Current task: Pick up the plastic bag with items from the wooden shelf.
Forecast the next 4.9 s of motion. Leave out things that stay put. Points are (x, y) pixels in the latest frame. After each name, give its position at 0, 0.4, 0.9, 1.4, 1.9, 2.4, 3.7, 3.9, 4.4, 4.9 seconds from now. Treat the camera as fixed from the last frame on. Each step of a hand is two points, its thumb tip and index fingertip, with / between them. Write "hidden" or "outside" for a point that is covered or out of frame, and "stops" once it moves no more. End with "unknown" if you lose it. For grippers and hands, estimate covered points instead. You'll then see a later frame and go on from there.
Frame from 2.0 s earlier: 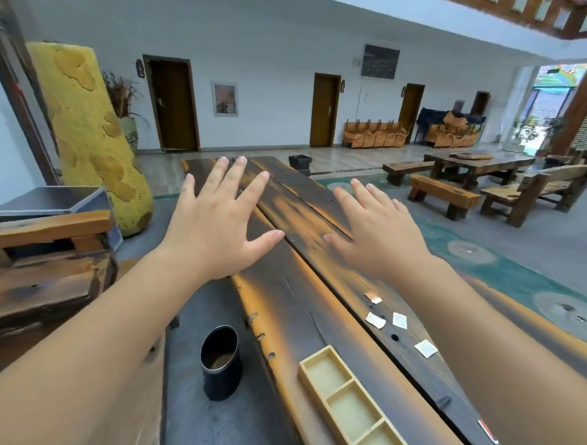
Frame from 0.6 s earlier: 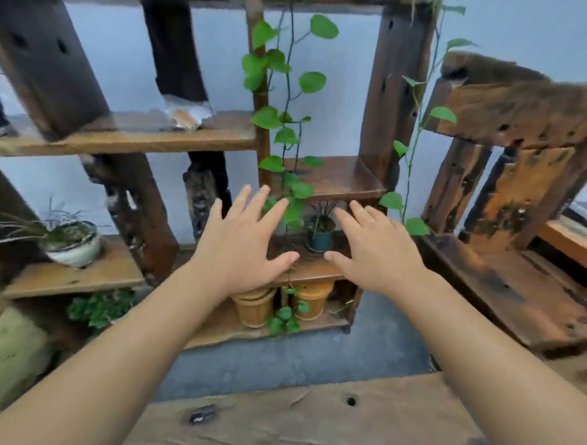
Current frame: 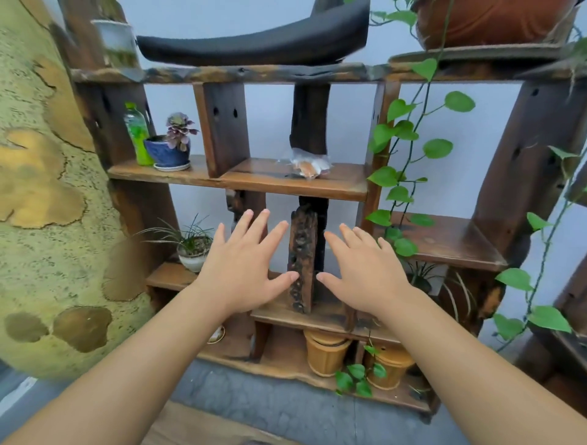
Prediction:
clear zip bag for brown and white packets: (308, 164) (308, 164) (308, 164) (303, 165) (310, 167) (307, 162) (256, 272) (257, 281) (300, 346) outside
clear zip bag for red packets: hidden hidden hidden hidden hidden hidden (259, 255) (259, 265) (307, 331) outside
bunch of brown and white packets: (308, 168) (308, 168) (308, 168) (304, 167) (311, 170) (303, 170) (250, 278) (249, 290) (289, 356) outside
left hand: (297, 269)/(286, 216) (281, 218)/(276, 177) (269, 181)/(269, 160) (302, 166)/(302, 160) (302, 164)/(302, 151) (302, 151)/(300, 149) (253, 239)/(259, 237) (249, 252)/(255, 250) (297, 328)/(307, 313) outside
right hand: (315, 269)/(326, 226) (294, 227)/(308, 193) (280, 180)/(293, 162) (311, 160)/(318, 165) (306, 155)/(315, 164) (308, 155)/(313, 147) (249, 251)/(261, 239) (254, 263)/(263, 254) (303, 329)/(315, 321) outside

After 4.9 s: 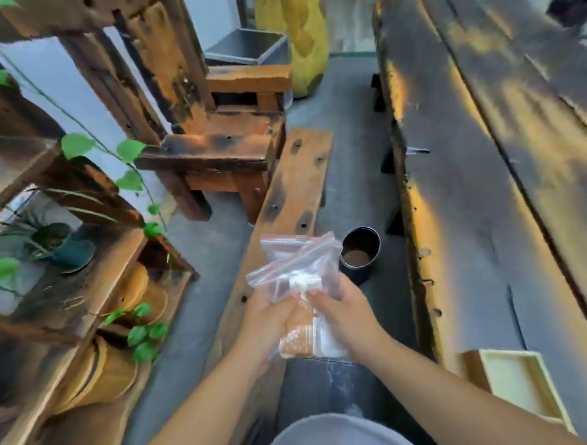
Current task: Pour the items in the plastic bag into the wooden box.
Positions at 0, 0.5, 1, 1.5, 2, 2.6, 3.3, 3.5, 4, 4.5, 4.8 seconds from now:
clear zip bag for brown and white packets: (303, 303) (524, 300) (527, 286) (513, 280) (508, 281) (531, 248) (507, 254) (503, 252) stops
clear zip bag for red packets: (301, 289) (501, 298) (516, 301) (497, 295) stops
bunch of brown and white packets: (307, 323) (511, 315) (507, 290) (495, 282) (490, 283) (520, 251) hidden hidden hidden hidden hidden
left hand: (298, 296)/(305, 277) (509, 296)/(517, 286) (533, 287)/(531, 286) (527, 275)/(511, 278) (523, 271)/(518, 269) (521, 249)/(520, 249) (505, 263)/(502, 264) (509, 264)/(501, 258) (501, 261)/(503, 259) (494, 259)/(497, 257) (495, 259)/(488, 258)
right hand: (306, 293)/(303, 275) (513, 306)/(520, 292) (527, 286)/(537, 306) (505, 286)/(517, 313) (513, 290)/(534, 319) (526, 274)/(514, 277) (498, 269)/(488, 269) (487, 266)/(481, 266) (488, 265)/(490, 258) (490, 266)/(492, 259) (495, 267)/(491, 264)

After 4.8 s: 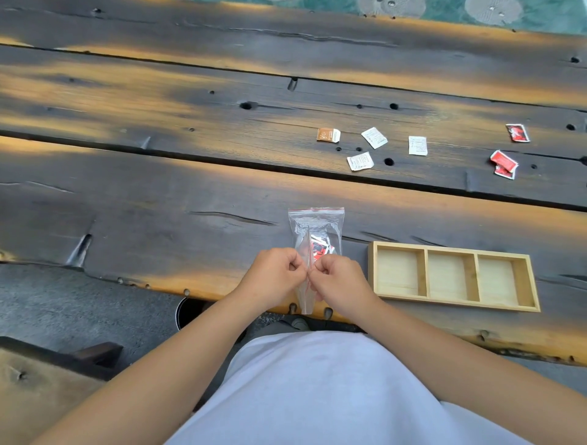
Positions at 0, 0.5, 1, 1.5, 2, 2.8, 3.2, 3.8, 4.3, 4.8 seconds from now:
clear zip bag for brown and white packets: (306, 275) (301, 273) (296, 276) (309, 279) (381, 288) (412, 289) (410, 295) (411, 284) (414, 280) (420, 290)
bunch of brown and white packets: hidden (300, 267) (297, 275) (311, 270) (383, 308) (411, 318) (409, 313) (409, 291) (407, 272) (409, 268)
left hand: (304, 269)/(302, 277) (267, 262)/(259, 268) (267, 272)/(282, 277) (282, 271)/(281, 273) (378, 338)/(374, 251) (446, 309)/(433, 301) (433, 300)/(408, 271) (414, 284)/(428, 288) (414, 284)/(424, 283) (431, 302)/(444, 287)
right hand: (315, 275)/(315, 284) (335, 268)/(346, 279) (342, 274)/(322, 273) (346, 283)/(349, 288) (427, 294)/(427, 307) (446, 304)/(442, 286) (434, 296)/(425, 290) (437, 278)/(429, 284) (453, 285)/(435, 280) (457, 294)/(441, 270)

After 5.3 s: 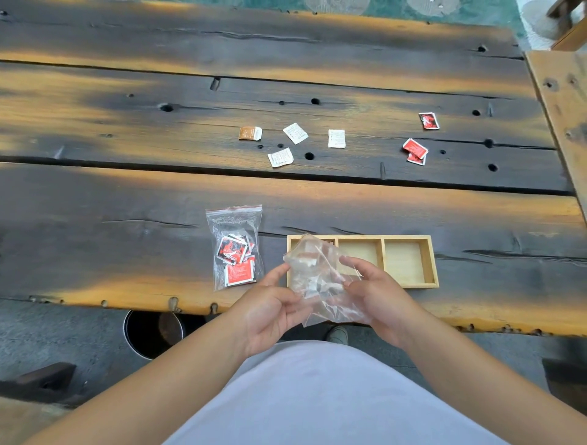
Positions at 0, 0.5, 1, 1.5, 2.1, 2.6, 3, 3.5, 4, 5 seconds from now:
clear zip bag for brown and white packets: (321, 282) (327, 275) (329, 281) (408, 279) (471, 265) (482, 259) stops
clear zip bag for red packets: (236, 247) (236, 247) (236, 247) (236, 247) (236, 247) (236, 247) (236, 247) (230, 246) (218, 240) (190, 237)
bunch of red packets: (236, 260) (236, 260) (236, 260) (236, 260) (236, 260) (236, 260) (236, 260) (228, 254) (214, 249) (182, 250)
left hand: (302, 300)/(297, 264) (309, 292)/(308, 250) (312, 254)/(324, 261) (405, 224)/(405, 225) (481, 229)/(463, 219) (398, 222)/(377, 196) (247, 231)/(230, 211) (223, 232)/(225, 222) (215, 215)/(220, 213) (184, 218)/(183, 225)
right hand: (343, 290)/(334, 260) (350, 278)/(345, 252) (358, 290)/(347, 263) (447, 304)/(446, 308) (533, 301)/(533, 303) (436, 245)/(437, 224) (267, 241)/(264, 213) (241, 216)/(246, 210) (224, 208)/(228, 218) (188, 238)/(185, 246)

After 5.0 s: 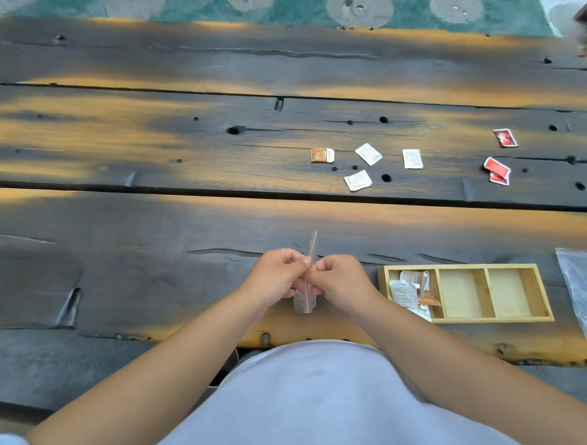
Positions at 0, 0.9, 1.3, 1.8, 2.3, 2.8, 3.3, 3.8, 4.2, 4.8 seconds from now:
clear zip bag for red packets: (307, 277) (308, 284) (308, 285) (306, 285) (303, 283) (304, 283) (304, 286) (328, 270) (360, 247) (491, 308)
bunch of red packets: (305, 293) (307, 300) (305, 300) (306, 301) (302, 286) (303, 280) (305, 285) (331, 279) (361, 276) (471, 344)
left hand: (309, 259)/(311, 268) (305, 279)/(308, 286) (305, 281)/(307, 289) (303, 279)/(300, 293) (263, 271)/(253, 281) (273, 278)/(277, 282) (270, 281)/(272, 278) (319, 320)/(293, 251) (380, 284)/(373, 243) (514, 342)/(494, 314)
right hand: (311, 280)/(309, 289) (320, 278)/(313, 287) (317, 277)/(315, 291) (312, 276)/(313, 295) (338, 265)/(347, 277) (337, 272)/(323, 274) (338, 276)/(341, 280) (348, 272)/(353, 280) (414, 272)/(428, 231) (517, 326)/(508, 314)

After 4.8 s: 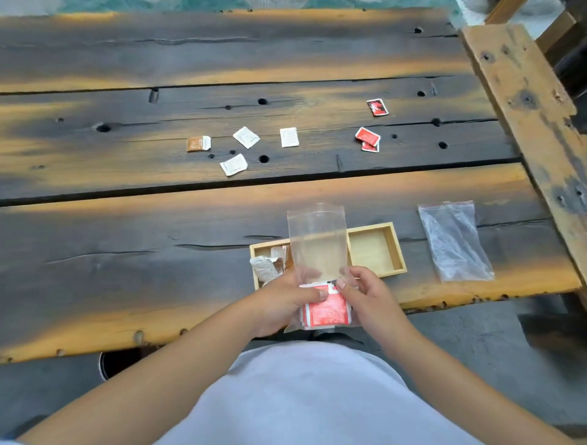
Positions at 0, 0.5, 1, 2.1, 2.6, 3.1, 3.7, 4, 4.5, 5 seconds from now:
clear zip bag for red packets: (320, 269) (340, 281) (343, 278) (344, 264) (364, 277) (473, 252) (518, 241) (507, 243) stops
bunch of red packets: (325, 306) (335, 306) (336, 292) (329, 253) (330, 265) stops
left hand: (327, 297)/(324, 274) (354, 296)/(337, 264) (348, 286)/(348, 284) (338, 271)/(346, 270) (352, 247)/(368, 259) (449, 218)/(449, 214) (490, 208)/(486, 214) (485, 210)/(481, 213) (431, 190)/(415, 168) (286, 213)/(260, 183)
right hand: (334, 281)/(336, 272) (355, 286)/(350, 295) (358, 281)/(354, 292) (367, 257)/(361, 265) (391, 285)/(380, 277) (512, 283)/(511, 290) (554, 273)/(557, 279) (538, 277)/(542, 278) (487, 247)/(499, 235) (326, 228)/(331, 186)

